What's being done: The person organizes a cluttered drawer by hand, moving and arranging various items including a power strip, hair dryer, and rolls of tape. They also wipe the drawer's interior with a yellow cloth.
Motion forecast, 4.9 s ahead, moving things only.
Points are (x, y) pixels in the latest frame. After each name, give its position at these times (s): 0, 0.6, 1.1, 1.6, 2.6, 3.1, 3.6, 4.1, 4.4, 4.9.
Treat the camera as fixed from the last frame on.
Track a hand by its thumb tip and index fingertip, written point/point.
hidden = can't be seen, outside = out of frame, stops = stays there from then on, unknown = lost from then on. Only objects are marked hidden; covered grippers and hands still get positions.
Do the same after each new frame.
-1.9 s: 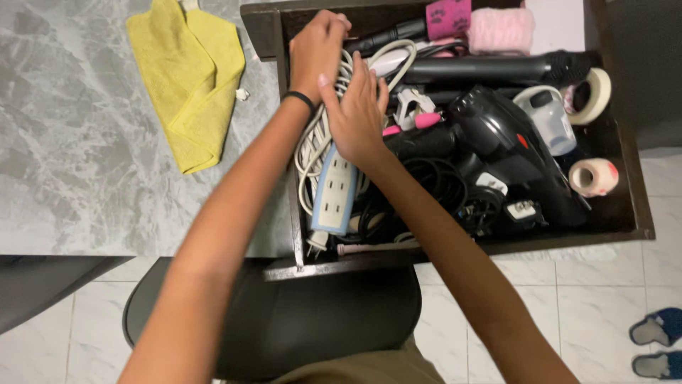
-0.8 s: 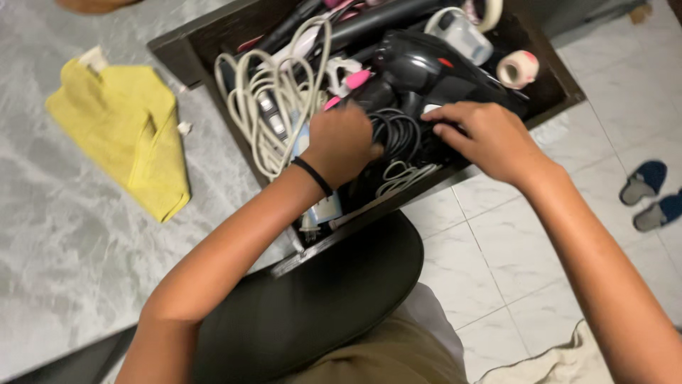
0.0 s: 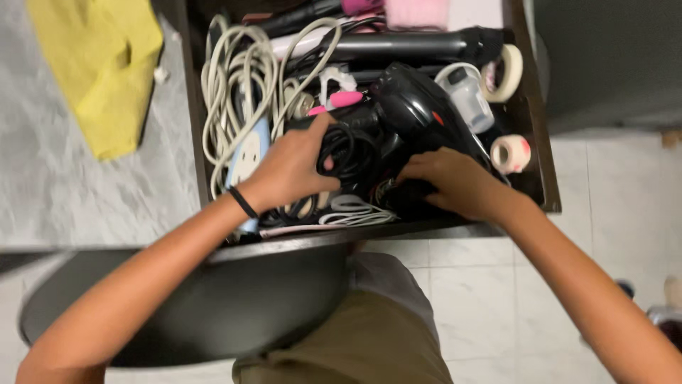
blue and white power strip with cord: (248, 158) (248, 158) (248, 158) (248, 158) (248, 158) (248, 158) (272, 183) (282, 175) (277, 179) (277, 179)
coiled black cable: (341, 158) (379, 187) (379, 178) (347, 173) stops
black hair dryer: (421, 117) (421, 117) (431, 107) (422, 109) (421, 109) (421, 114) (424, 124) stops
left hand: (336, 182)/(334, 132) (351, 190)/(367, 156) (339, 214)/(362, 146) (343, 146)/(339, 119) (344, 148)/(349, 103) (338, 125)/(340, 102) (298, 93)/(255, 48) (318, 101)/(283, 25) (318, 81)/(270, 22) (318, 68)/(277, 6)
right hand: (431, 202)/(403, 183) (452, 198)/(419, 167) (477, 138)/(468, 104) (410, 101)/(405, 81) (406, 97)/(399, 82) (394, 109)/(389, 90) (332, 166)/(314, 116) (342, 126)/(339, 106) (253, 186)/(291, 111) (264, 210)/(281, 131)

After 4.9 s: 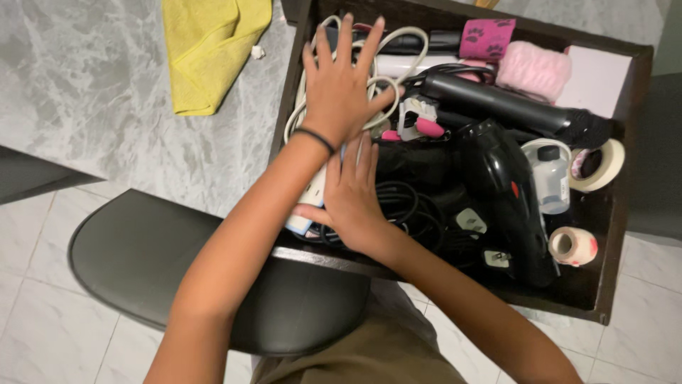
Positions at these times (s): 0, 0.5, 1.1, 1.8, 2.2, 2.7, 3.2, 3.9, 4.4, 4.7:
thin pale pink strip: hidden hidden hidden hidden outside outside (445, 92) (484, 126) outside (470, 82)
left hand: (398, 89)/(381, 16) (346, 58)/outside (256, 49)/(260, 47) (275, 10)/(271, 2) outside outside (381, 67)/(376, 59) (457, 137)/(438, 137) outside (413, 71)/(408, 57)
right hand: (297, 212)/(340, 141) (326, 208)/(329, 155) outside outside outside (354, 25)/outside (482, 119)/(470, 122) (490, 125)/(482, 125) outside (481, 102)/(481, 97)

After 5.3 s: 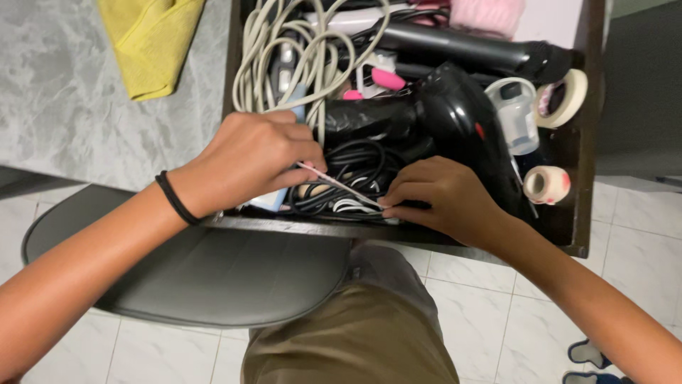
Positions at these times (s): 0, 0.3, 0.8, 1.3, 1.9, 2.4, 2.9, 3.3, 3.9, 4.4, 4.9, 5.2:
small white scrap: hidden hidden hidden hidden hidden hidden hidden (325, 179) (307, 153) (283, 141) (287, 144) (254, 113)
thin pale pink strip: (343, 187) (341, 209) (344, 226) hidden hidden hidden (320, 220) stops
left hand: (309, 176)/(311, 169) (297, 203)/(291, 199) (291, 220)/(296, 217) (307, 229)/(305, 232) (310, 232)/(319, 228) (314, 223)/(318, 225) (320, 177)/(337, 179) (336, 140)/(362, 160) (316, 140)/(339, 164) (301, 133)/(316, 163) (304, 131)/(309, 162) (269, 98)/(296, 134)
right hand: (389, 216)/(391, 203) (380, 222)/(381, 214) (380, 228)/(360, 218) (351, 243)/(334, 225) (326, 251)/(343, 225) (325, 239)/(346, 236) (369, 226)/(358, 212) (331, 204)/(338, 170) (324, 156)/(331, 139) (300, 154)/(313, 150) (303, 152)/(311, 145) (270, 125)/(274, 99)

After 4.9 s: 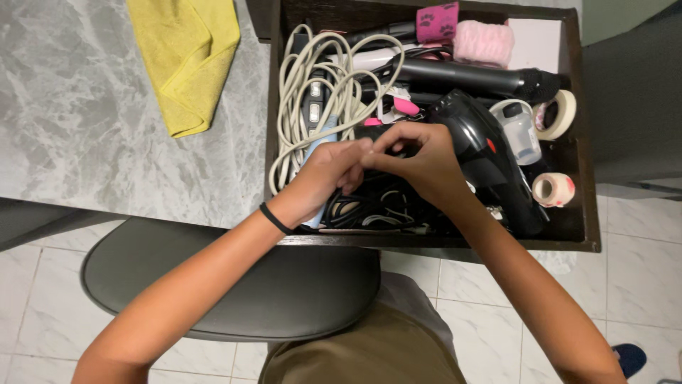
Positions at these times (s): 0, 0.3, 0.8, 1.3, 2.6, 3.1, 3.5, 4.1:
yellow cloth: (185, 55) (185, 55) (185, 55) (173, 30) (164, 68) (167, 89) (62, 26) (70, 66)
small white scrap: (368, 150) (343, 126) hidden hidden (119, 94) stops
thin red and white tape ring: hidden hidden hidden hidden (191, 42) (181, 44) outside (204, 57)
left hand: (364, 143)/(367, 171) (335, 117)/(355, 147) (281, 81)/(299, 105) (199, 61)/(175, 41) (148, 52)/(156, 54) (141, 59)/(167, 61) (74, 53)/(31, 21) (193, 119)/(196, 112)
right hand: (367, 160)/(372, 154) (343, 138)/(346, 116) (291, 88)/(281, 84) (206, 104)/(236, 116) (220, 117)/(217, 98) (180, 67)/(189, 70) outside (219, 101)/(208, 56)

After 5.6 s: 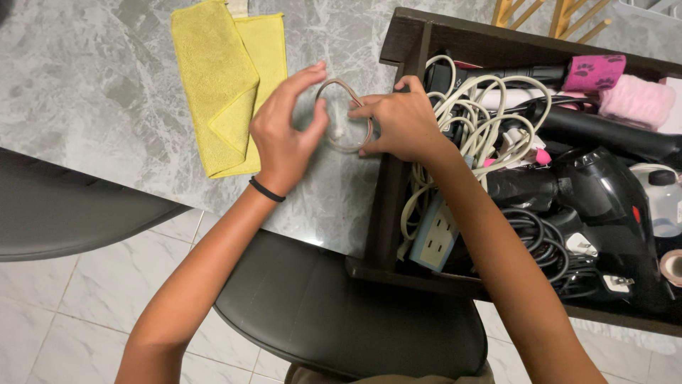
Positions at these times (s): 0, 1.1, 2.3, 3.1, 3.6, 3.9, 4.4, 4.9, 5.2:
small white scrap: (337, 133) (337, 133) (328, 48) (333, 12) (376, 70) (367, 78) (355, 88) (345, 97) (342, 64)
thin red and white tape ring: (344, 115) (351, 112) (363, 77) (401, 47) (400, 47) (400, 48) (395, 47) (403, 38) outside
left hand: (321, 100)/(321, 76) (321, 91)/(322, 79) (325, 50)/(326, 39) (337, 19)/(334, 12) (344, 36)/(356, 35) (374, 85)/(371, 53) (358, 89)/(364, 81) (346, 84)/(346, 62) (332, 49)/(326, 37)
right hand: (362, 159)/(356, 121) (367, 156)/(370, 121) (365, 129)/(383, 113) (404, 96)/(406, 83) (404, 94)/(406, 81) (403, 95)/(408, 82) (401, 92)/(407, 83) (400, 86)/(415, 79) (454, 6)/outside

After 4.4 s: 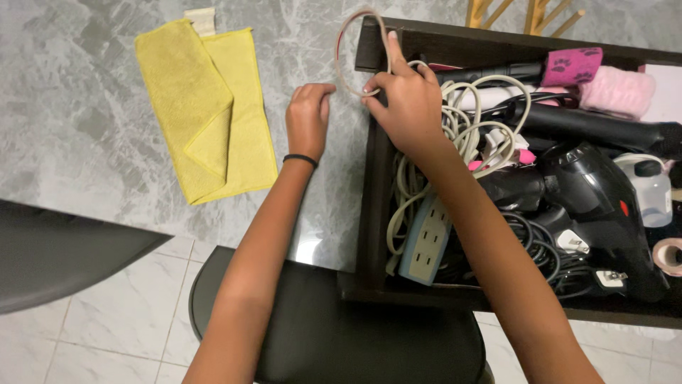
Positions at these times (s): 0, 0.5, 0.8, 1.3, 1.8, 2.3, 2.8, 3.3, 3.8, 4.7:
dark wooden drawer: (543, 173) (543, 173) (543, 173) (543, 173) (543, 173) (543, 173) (540, 176) (514, 187) (509, 181) (487, 177)
yellow cloth: (208, 110) (208, 110) (208, 110) (208, 110) (208, 110) (215, 123) (340, 13) (411, 43) (465, 35) (591, 61)
small white scrap: (325, 97) (318, 105) (313, 73) outside (355, 25) (355, 25) hidden hidden hidden hidden
thin red and white tape ring: (362, 53) (369, 44) outside (396, 5) (405, 16) stops
left hand: (327, 98)/(332, 90) (317, 93)/(315, 71) (301, 59)/(295, 46) outside (337, 41)/(330, 28) (246, 127)/(237, 105) (326, 7)/(332, 0) (508, 38)/(506, 32) (570, 39)/(549, 43) outside
right hand: (368, 100)/(373, 90) (365, 94)/(380, 87) (410, 12)/(418, 6) (411, 8)/(406, 14) (411, 1)/outside outside (536, 50)/(541, 31) outside outside outside

